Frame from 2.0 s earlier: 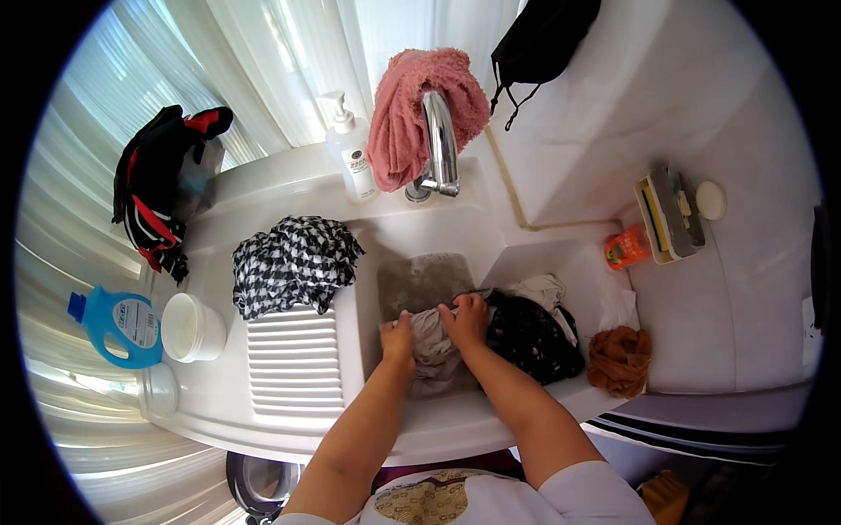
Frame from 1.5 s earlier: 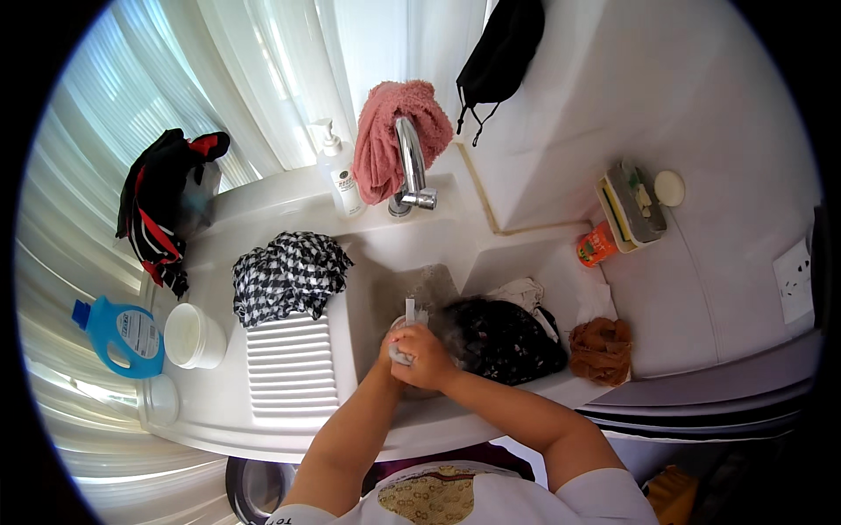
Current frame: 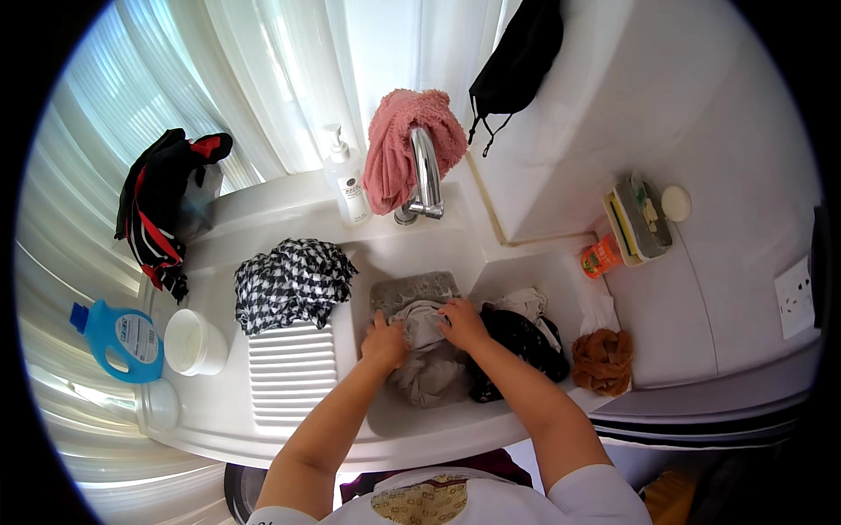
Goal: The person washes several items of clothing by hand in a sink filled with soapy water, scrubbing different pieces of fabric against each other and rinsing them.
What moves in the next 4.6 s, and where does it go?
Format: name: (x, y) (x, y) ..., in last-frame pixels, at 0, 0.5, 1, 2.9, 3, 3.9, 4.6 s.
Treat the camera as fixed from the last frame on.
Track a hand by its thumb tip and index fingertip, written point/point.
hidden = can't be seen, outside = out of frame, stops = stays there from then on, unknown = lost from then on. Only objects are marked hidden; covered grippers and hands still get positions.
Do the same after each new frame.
light grey garment: (424, 349) (420, 361) (397, 354) (424, 328) (422, 330) (423, 346) (432, 358)
left hand: (408, 341)/(397, 321) (389, 331)/(398, 335) (382, 328)/(402, 330) (405, 339)/(385, 320) (406, 343)/(387, 321) (400, 323)/(420, 326) (422, 333)/(424, 329)
right hand: (438, 321)/(444, 306) (412, 344)/(416, 339) (396, 359)/(404, 352) (443, 323)/(438, 304) (439, 330)/(431, 309) (419, 337)/(427, 332) (431, 315)/(441, 325)

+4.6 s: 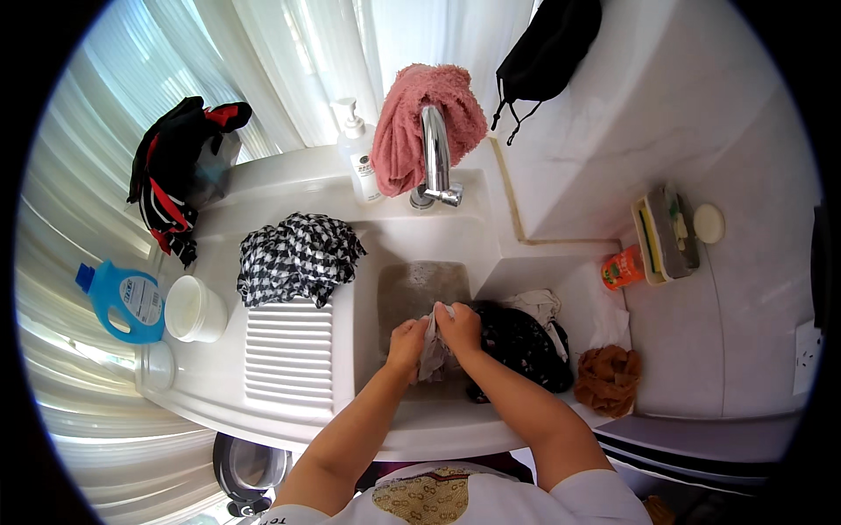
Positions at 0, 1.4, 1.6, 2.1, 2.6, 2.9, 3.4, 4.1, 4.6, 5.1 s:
light grey garment: (432, 349) (423, 347) (409, 352) (417, 338) (420, 343) (422, 350) (417, 336) (428, 350) (418, 353) (410, 333)
left hand: (425, 322)/(428, 318) (407, 340)/(398, 324) (403, 335)/(404, 329) (393, 300)/(426, 305) (407, 314)/(391, 311) (410, 354)/(403, 332) (394, 305)/(414, 302) (410, 329)/(400, 329) (401, 323)/(405, 319) (409, 316)/(424, 314)
right hand: (437, 305)/(447, 316) (442, 346)/(437, 325) (431, 339)/(427, 330) (409, 321)/(419, 304) (429, 317)/(432, 312) (442, 366)/(428, 344) (416, 338)/(416, 325) (435, 311)/(434, 310) (430, 344)/(428, 332) (397, 332)/(408, 325)

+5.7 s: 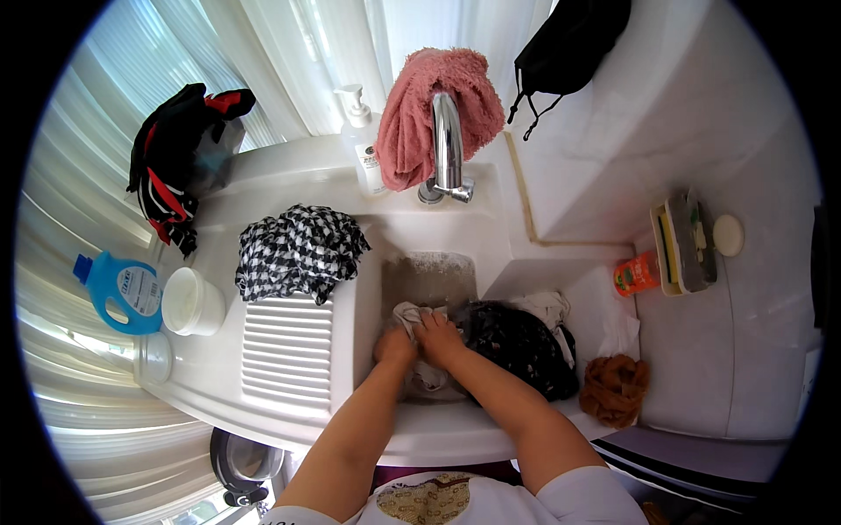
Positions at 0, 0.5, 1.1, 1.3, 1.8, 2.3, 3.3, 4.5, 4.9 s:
light grey garment: (422, 352) (410, 331) (414, 349) (427, 335) (405, 342) (421, 338) (428, 341) (430, 331) (431, 343)
left hand: (414, 341)/(399, 323) (406, 305)/(424, 307) (407, 301)/(417, 307) (414, 311)/(389, 297) (401, 300)/(428, 306) (405, 293)/(416, 308) (407, 313)/(391, 303) (412, 303)/(442, 308) (415, 305)/(425, 315)
right hand: (427, 336)/(423, 319) (410, 340)/(414, 335) (412, 312)/(421, 318) (435, 293)/(446, 283) (407, 340)/(415, 327) (416, 346)/(419, 306) (437, 336)/(445, 315) (423, 336)/(434, 309) (426, 318)/(430, 320)

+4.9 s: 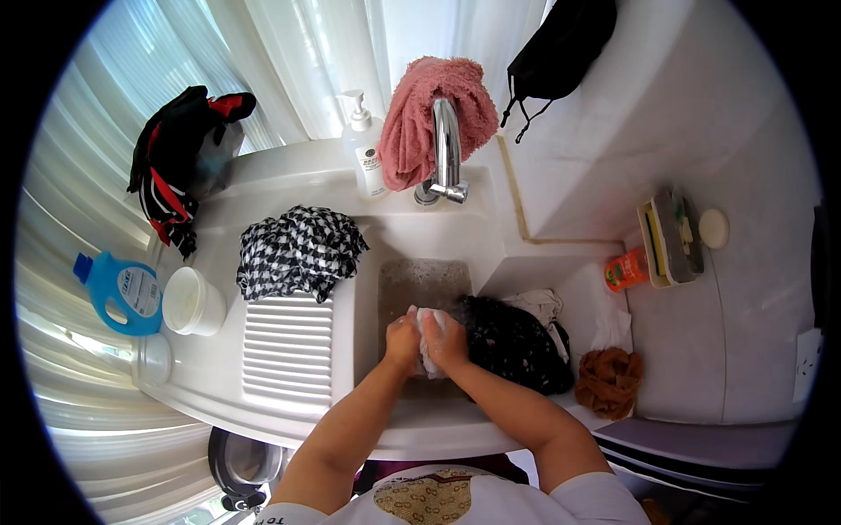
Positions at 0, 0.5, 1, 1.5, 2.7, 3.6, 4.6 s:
light grey garment: (428, 341) (425, 345) (425, 342) (420, 329) (428, 350) (418, 324) (416, 329)
left hand: (412, 305)/(421, 314) (412, 351)/(407, 332) (403, 326)/(390, 322) (400, 296)/(424, 297) (409, 339)/(403, 318) (398, 299)/(421, 303) (409, 326)/(387, 323)
right hand: (422, 316)/(427, 319) (442, 344)/(444, 326) (436, 350)/(437, 332) (432, 315)/(438, 292) (451, 343)/(445, 318) (406, 324)/(418, 311) (435, 347)/(428, 330)

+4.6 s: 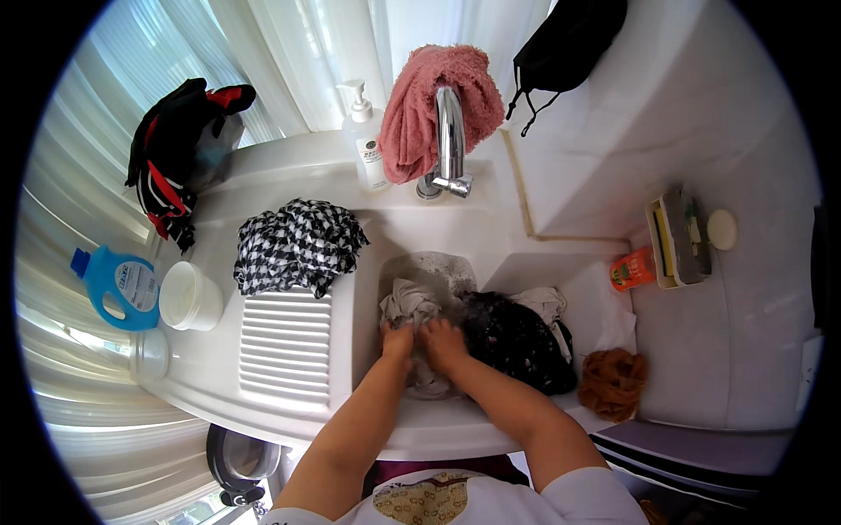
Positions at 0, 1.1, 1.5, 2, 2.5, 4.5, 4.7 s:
light grey garment: (417, 325) (420, 326) (433, 343) (427, 334) (415, 327) (432, 332) (425, 328)
left hand: (410, 322)/(388, 319) (398, 299)/(421, 303) (411, 299)/(396, 306) (412, 328)/(390, 313) (400, 308)/(414, 312) (405, 303)/(425, 300) (400, 298)/(423, 295)
right hand: (436, 343)/(429, 326) (413, 309)/(426, 308) (439, 301)/(442, 312) (451, 341)/(446, 326) (418, 354)/(411, 344) (452, 308)/(440, 300) (436, 306)/(437, 306)

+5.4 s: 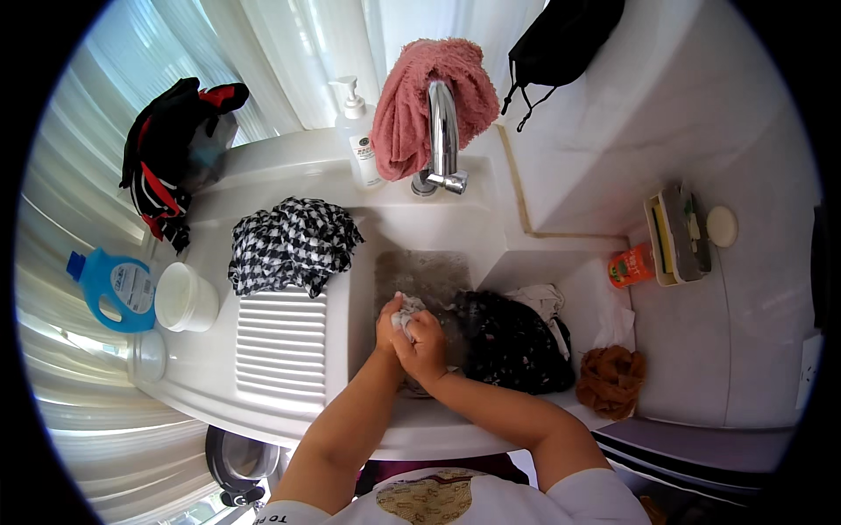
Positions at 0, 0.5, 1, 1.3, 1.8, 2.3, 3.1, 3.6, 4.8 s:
light grey garment: (409, 320) (419, 336) (414, 326) (426, 338) (402, 341) (435, 341) (417, 332) (421, 312) (432, 297)
left hand: (401, 300)/(408, 303) (401, 304)/(399, 308) (396, 295)/(408, 295) (413, 300)/(421, 302) (403, 301)/(419, 304) (423, 309)/(435, 312) (397, 309)/(418, 331) (403, 294)/(428, 286) (404, 305)/(401, 317)
right hand: (398, 328)/(407, 333) (424, 335)/(431, 323) (413, 315)/(416, 309) (430, 306)/(441, 302) (398, 323)/(403, 333) (442, 294)/(453, 298) (423, 342)/(416, 333) (418, 320)/(433, 284) (431, 340)/(431, 320)

